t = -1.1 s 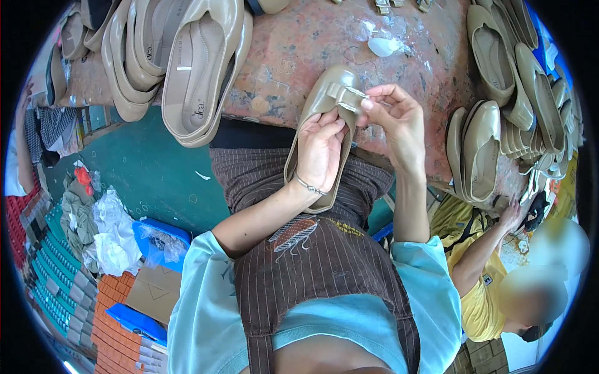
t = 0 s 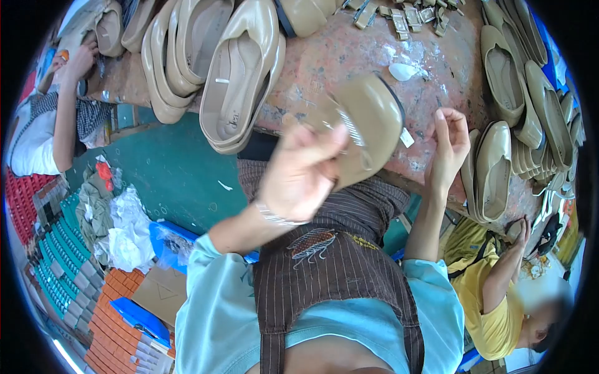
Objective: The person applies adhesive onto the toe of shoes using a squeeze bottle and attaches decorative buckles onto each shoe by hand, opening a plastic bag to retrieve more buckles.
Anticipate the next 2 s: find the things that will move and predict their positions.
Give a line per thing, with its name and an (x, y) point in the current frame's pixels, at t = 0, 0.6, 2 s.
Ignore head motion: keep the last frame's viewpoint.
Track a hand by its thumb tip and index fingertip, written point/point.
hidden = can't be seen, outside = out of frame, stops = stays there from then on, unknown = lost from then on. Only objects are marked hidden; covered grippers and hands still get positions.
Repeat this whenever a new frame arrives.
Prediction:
beige flat shoe: (237, 77) (237, 77) (338, 152)
white glue squeeze bottle: (402, 71) (405, 74) (387, 141)
left hand: (318, 130)/(333, 115) (226, 44)/(207, 31) (349, 143)/(349, 128)
right hand: (433, 115)/(436, 109) (394, 80)/(406, 68) (379, 147)/(389, 135)

